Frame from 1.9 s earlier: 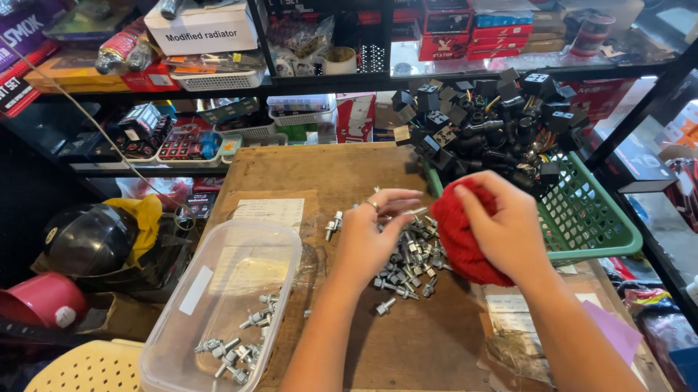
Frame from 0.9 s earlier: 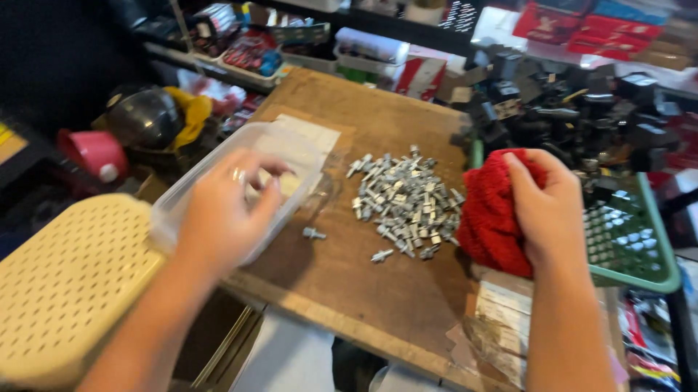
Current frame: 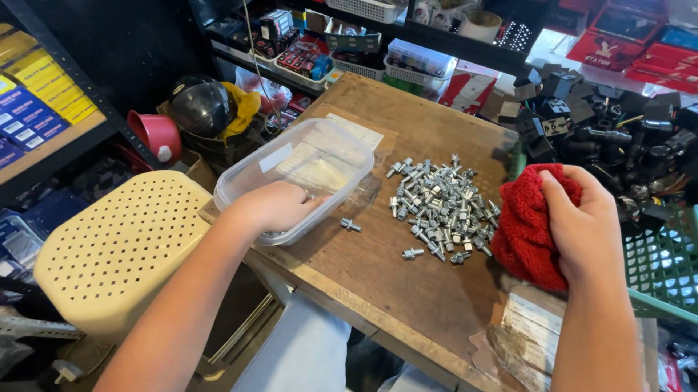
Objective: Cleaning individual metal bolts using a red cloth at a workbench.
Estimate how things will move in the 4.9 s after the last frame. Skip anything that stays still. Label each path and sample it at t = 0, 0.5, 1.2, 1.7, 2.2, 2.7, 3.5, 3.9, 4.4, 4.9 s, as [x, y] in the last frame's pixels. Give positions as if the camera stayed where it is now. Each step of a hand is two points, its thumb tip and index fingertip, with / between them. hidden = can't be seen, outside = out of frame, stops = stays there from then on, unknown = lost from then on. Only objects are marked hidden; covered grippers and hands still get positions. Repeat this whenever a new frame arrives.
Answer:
red cloth: [531, 228] [532, 227] [527, 224] [529, 220] [532, 220] [528, 223] [520, 228] [512, 227] [519, 228] [529, 222]
handful of metal bolts: hidden [279, 226] [308, 182] [470, 160] [461, 155] [466, 150] [474, 174] hidden hidden hidden
left hand: [327, 196]/[297, 222] [335, 189]/[302, 221] [328, 161]/[315, 182] [488, 134]/[498, 148] [466, 135]/[480, 142] [472, 128]/[494, 144] [514, 176]/[511, 171] [508, 165]/[506, 165] [516, 175]/[491, 211] [504, 161]/[486, 196]
right hand: [542, 175]/[534, 171] [543, 175]/[531, 172] [539, 174]/[528, 171] [537, 171]/[526, 166] [542, 174]/[527, 172] [541, 181]/[528, 175] [528, 196]/[516, 170] [503, 198]/[508, 183] [531, 186]/[516, 191] [552, 184]/[543, 176]

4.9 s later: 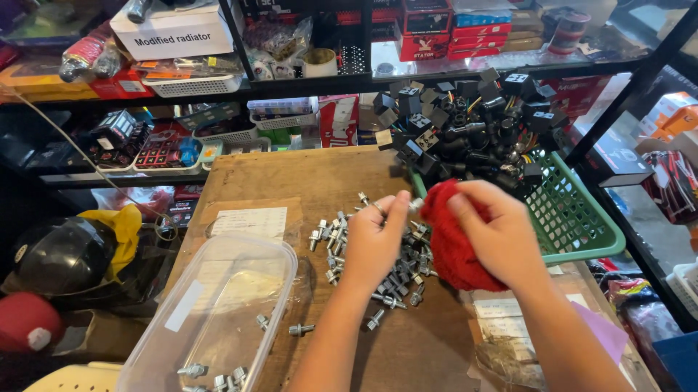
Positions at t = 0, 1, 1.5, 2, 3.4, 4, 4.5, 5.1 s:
handful of metal bolts: hidden hidden hidden hidden [376, 224] [388, 225] stops
silver metal bolt: [414, 205] [428, 217] [423, 203] hidden [421, 200] [428, 207] stops
left hand: [409, 198]/[410, 235] [427, 205]/[420, 248] [414, 199]/[411, 241] [425, 206]/[426, 239] [419, 204]/[416, 199] [429, 216]/[425, 209] [430, 209]/[426, 204] [431, 220]/[428, 189]
right hand: [455, 201]/[445, 196] [447, 214]/[437, 216] [448, 206]/[443, 199] [439, 214]/[433, 211] [443, 206]/[438, 186] [444, 209]/[435, 200] [449, 203]/[440, 197] [451, 203]/[441, 197]

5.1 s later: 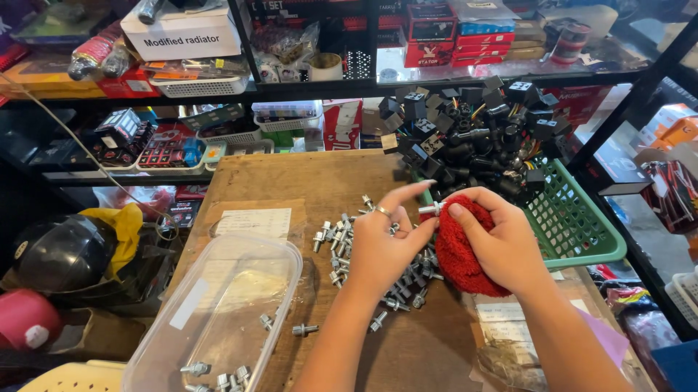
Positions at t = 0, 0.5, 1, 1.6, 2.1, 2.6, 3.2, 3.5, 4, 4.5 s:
left hand: [434, 223]/[431, 192] [433, 217]/[431, 209] [438, 219]/[430, 205] [438, 213]/[430, 196] [436, 212]/[438, 203] [435, 210]/[431, 199] [426, 204]/[434, 221] [432, 205]/[441, 202] [440, 220]/[435, 203] [431, 214]/[426, 205]

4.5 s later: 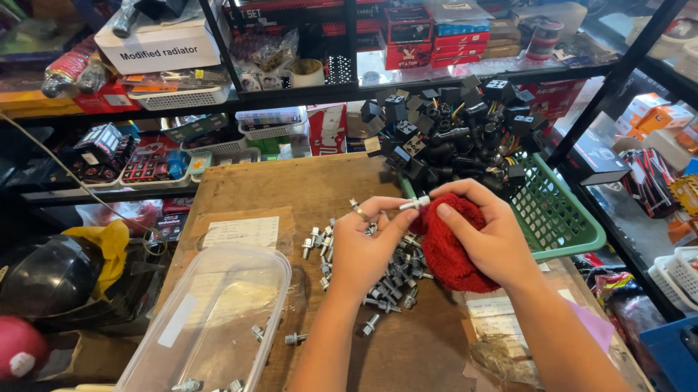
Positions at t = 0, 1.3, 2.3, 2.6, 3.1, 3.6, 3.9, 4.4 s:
handful of metal bolts: [372, 229] [384, 236] [381, 234] stops
left hand: [414, 214]/[410, 206] [423, 223]/[416, 230] [420, 221]/[413, 231] [420, 222]/[412, 233] [420, 215]/[412, 234] [421, 215]/[414, 232] [421, 218]/[414, 219] [420, 220]/[414, 219]
right hand: [443, 207]/[430, 195] [434, 206]/[427, 202] [429, 212]/[424, 205] [430, 213]/[424, 205] [428, 216]/[424, 206] [430, 214]/[422, 209] stops

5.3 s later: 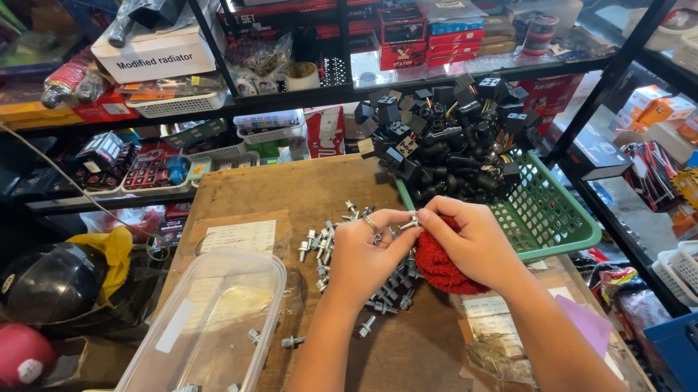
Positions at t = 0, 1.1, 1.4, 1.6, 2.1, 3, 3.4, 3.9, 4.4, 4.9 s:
red cloth: [443, 259] [452, 242] [439, 249] [437, 248] [443, 249] [430, 257] [439, 247] [438, 253] stops
left hand: [414, 232]/[412, 222] [418, 226]/[411, 215] [416, 227]/[413, 221] [405, 228]/[408, 221] [417, 227]/[400, 217] [401, 219]/[394, 197] [400, 216]/[397, 201] [407, 218]/[422, 211] [412, 224]/[418, 213] [415, 227]/[417, 225]
right hand: [425, 211]/[419, 232] [465, 186]/[456, 201] [423, 222]/[418, 208] [419, 223]/[413, 204] [427, 216]/[423, 220] [409, 242]/[403, 215] [427, 213]/[417, 203] [426, 217]/[418, 216] stops

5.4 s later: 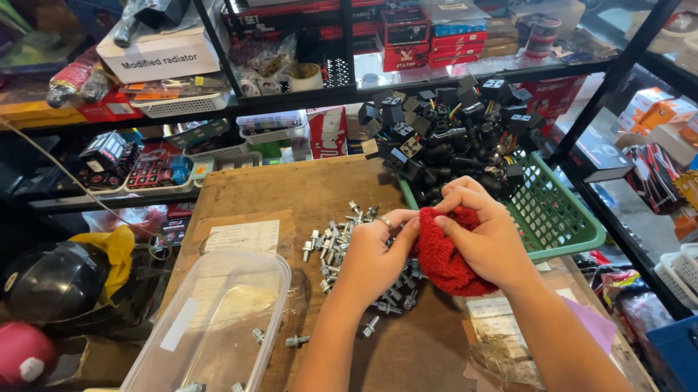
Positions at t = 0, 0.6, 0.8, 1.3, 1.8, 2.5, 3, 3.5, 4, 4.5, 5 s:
red cloth: [447, 253] [441, 251] [442, 248] [453, 238] [453, 236] [452, 238] [452, 237] [450, 240] stops
handful of metal bolts: hidden hidden hidden [375, 235] [365, 221] [368, 223] [365, 227] [352, 238] [351, 233] [354, 231] [359, 230]
silver metal bolt: hidden hidden hidden [406, 201] [377, 202] hidden hidden hidden hidden hidden hidden
left hand: [420, 221]/[434, 222] [416, 226]/[415, 222] [416, 223]/[411, 225] [402, 212]/[399, 206] [383, 205]/[376, 207] [387, 211]/[381, 213] [378, 227]/[380, 225] [344, 198]/[365, 201] [346, 206]/[356, 205] [354, 206]/[357, 203] [367, 198]/[365, 193]
right hand: [434, 218]/[438, 217] [426, 216]/[424, 203] [432, 208]/[424, 204] [470, 188]/[447, 192] [471, 186]/[447, 189] [468, 189]/[445, 191] [468, 188]/[446, 191] [461, 193]/[440, 196] stops

